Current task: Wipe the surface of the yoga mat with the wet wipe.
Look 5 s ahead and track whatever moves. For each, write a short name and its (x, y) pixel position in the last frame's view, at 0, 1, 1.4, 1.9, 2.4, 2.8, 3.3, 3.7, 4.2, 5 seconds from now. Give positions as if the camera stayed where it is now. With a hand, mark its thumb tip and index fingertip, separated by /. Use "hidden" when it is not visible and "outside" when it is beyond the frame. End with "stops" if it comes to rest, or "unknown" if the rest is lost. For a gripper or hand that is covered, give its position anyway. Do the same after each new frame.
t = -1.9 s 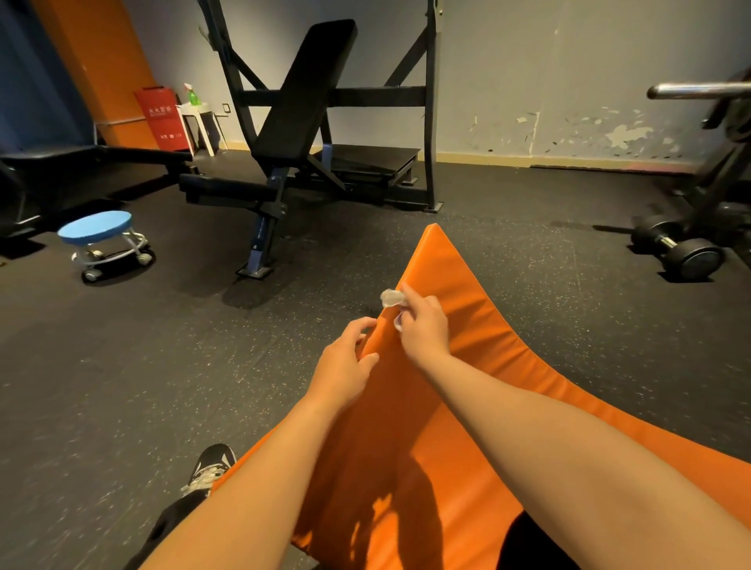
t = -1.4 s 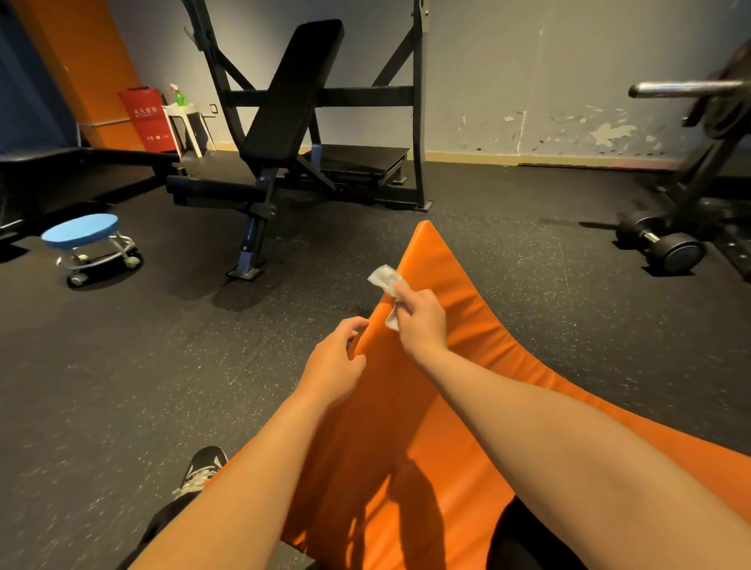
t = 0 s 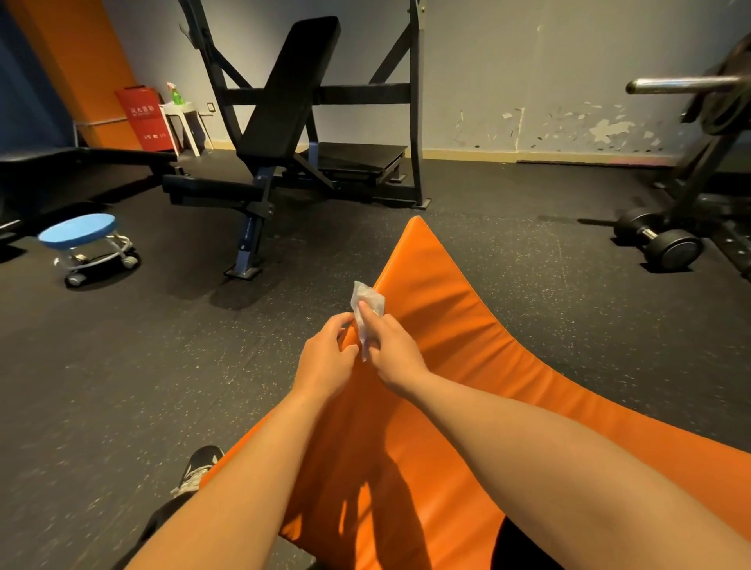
orange yoga mat: (446, 452) (450, 453) (447, 457) (447, 457) (451, 460) (448, 462) (447, 461) (447, 466) (451, 470) (460, 472)
white wet wipe: (366, 306) (391, 301) (382, 305) (395, 290) (389, 296) (384, 297) (383, 308) (378, 312) (385, 316) (370, 322)
left hand: (355, 341)/(353, 312) (360, 341)/(361, 308) (360, 343)/(360, 312) (358, 361)/(367, 320) (354, 358)/(362, 314) (355, 364)/(360, 329) (347, 365)/(356, 333) (345, 361)/(357, 329) (348, 367)/(349, 337) (342, 373)/(354, 339)
right hand: (369, 340)/(359, 298) (395, 309)/(397, 292) (382, 315)/(387, 294) (389, 313)/(389, 295) (388, 318)/(385, 295) (384, 312)/(380, 299) (385, 322)/(381, 303) (382, 330)/(372, 316) (380, 339)/(370, 318) (369, 340)/(361, 319)

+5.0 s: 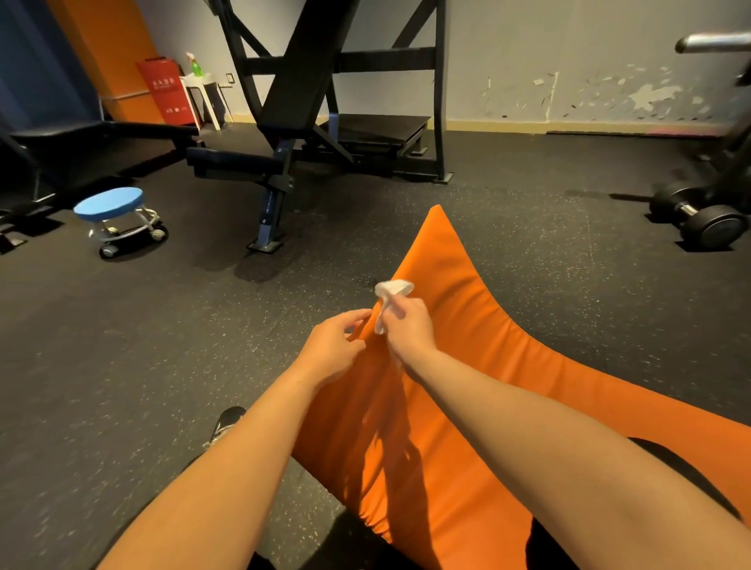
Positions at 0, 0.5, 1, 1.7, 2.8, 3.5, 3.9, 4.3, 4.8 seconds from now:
orange yoga mat: (475, 437) (501, 398) (490, 399) (494, 396) (478, 406) (484, 406) (483, 406) (482, 410) (482, 413)
white wet wipe: (391, 293) (391, 294) (378, 306) (375, 294) (352, 333) (357, 319) (344, 326) (337, 343) (354, 325)
left hand: (363, 340)/(374, 309) (361, 341)/(360, 309) (355, 343)/(354, 321) (348, 344)/(357, 327) (343, 358)/(350, 339) (331, 365)/(350, 333) (337, 360)/(343, 341) (336, 360)/(340, 344) (331, 376)/(344, 350)
right hand: (389, 311)/(382, 290) (388, 305)/(389, 284) (378, 321)/(373, 297) (378, 316)/(382, 287) (356, 357)/(350, 341) (361, 340)/(355, 322) (353, 351)/(347, 332) (338, 370)/(330, 357) (354, 343)/(350, 338)

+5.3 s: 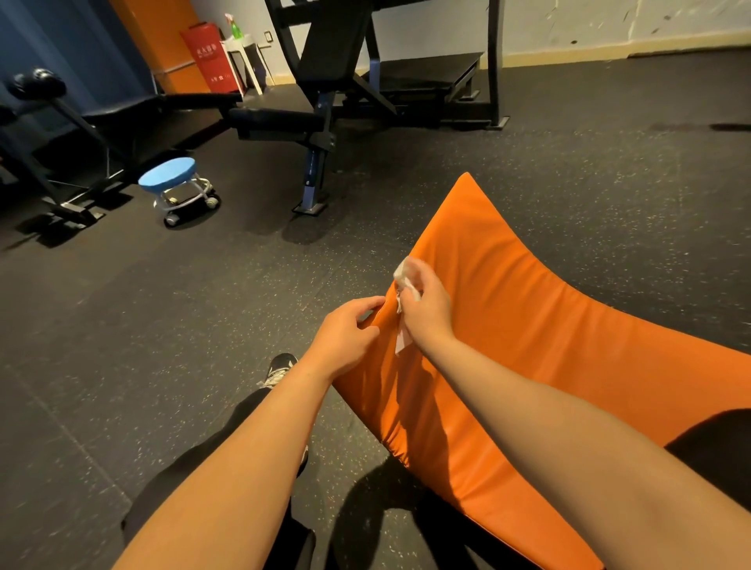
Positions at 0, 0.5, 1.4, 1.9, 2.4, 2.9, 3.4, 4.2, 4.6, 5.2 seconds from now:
orange yoga mat: (540, 367) (536, 369) (538, 373) (541, 377) (544, 379) (543, 381) (539, 380) (534, 382) (533, 383) (531, 390)
white wet wipe: (402, 282) (394, 281) (382, 298) (382, 302) (384, 289) (381, 297) (384, 291) (357, 314) (361, 328) (352, 339)
left hand: (376, 325)/(386, 293) (376, 327)/(380, 302) (374, 328)/(380, 303) (374, 329)/(382, 302) (370, 327)/(376, 297) (370, 336)/(366, 305) (368, 345)/(376, 310) (359, 333)/(354, 306) (349, 339)/(347, 314) (336, 357)/(339, 328)
right hand: (406, 285)/(407, 256) (394, 291)/(391, 275) (390, 302)/(388, 285) (392, 312)/(384, 295) (391, 300)/(386, 282) (390, 310)/(383, 290) (392, 301)/(387, 285) (368, 327)/(355, 313) (367, 342)/(356, 321) (356, 343)/(347, 324)

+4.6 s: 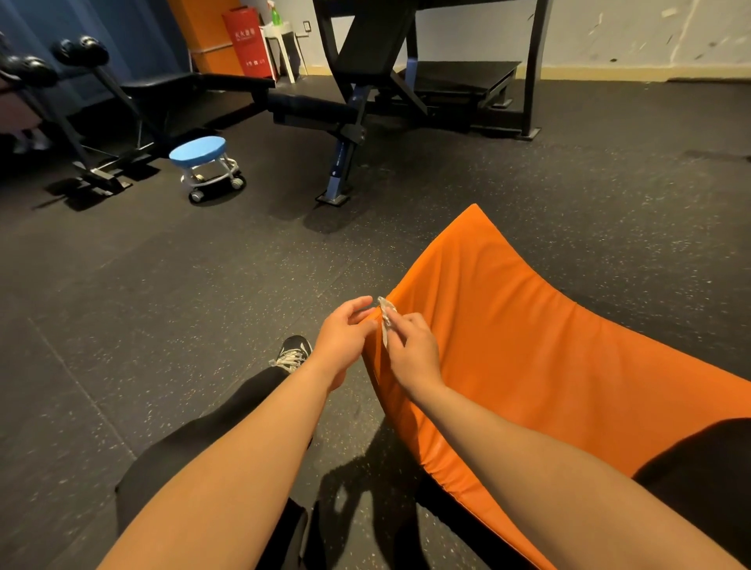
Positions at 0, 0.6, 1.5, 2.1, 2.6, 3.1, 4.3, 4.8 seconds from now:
orange yoga mat: (552, 385) (549, 392) (546, 390) (542, 385) (544, 387) (538, 387) (620, 416) (620, 416)
white wet wipe: (385, 315) (375, 325) (383, 313) (376, 286) (386, 344) (383, 332) (484, 326) (527, 352)
left hand: (373, 324)/(372, 300) (358, 340)/(363, 312) (362, 342)/(376, 309) (368, 336)/(373, 311) (362, 328)/(365, 306) (357, 333)/(360, 311) (475, 340)/(477, 330) (515, 354)/(520, 355)
right hand: (390, 329)/(381, 308) (379, 328)/(371, 309) (374, 313)/(375, 307) (376, 301)/(377, 282) (375, 356)/(385, 334) (384, 349)/(375, 353) (492, 329)/(490, 328) (533, 351)/(531, 354)

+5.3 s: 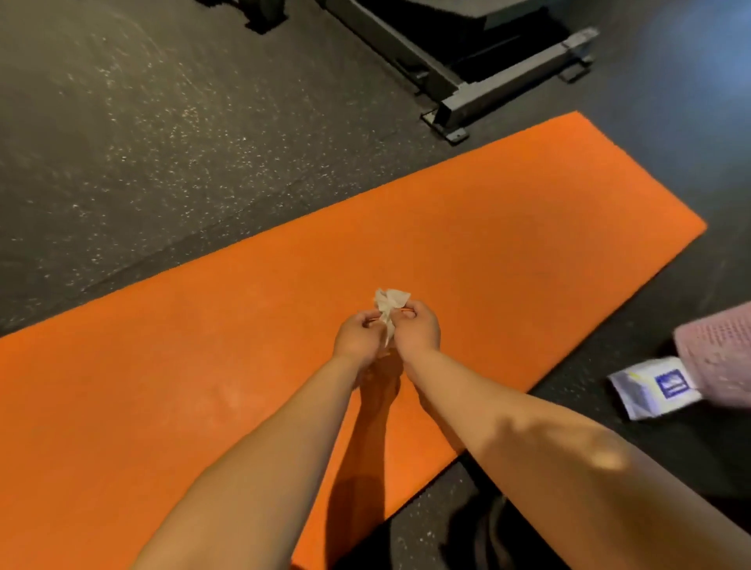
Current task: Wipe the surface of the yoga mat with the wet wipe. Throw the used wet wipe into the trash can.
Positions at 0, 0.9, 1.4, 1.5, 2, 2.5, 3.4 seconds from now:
white wet wipe: (390, 306) (502, 280) outside outside outside outside outside
left hand: (377, 324)/(382, 315) (509, 289)/(502, 274) outside outside outside outside outside
right hand: (398, 312)/(396, 312) (512, 290)/(509, 279) outside outside outside outside outside

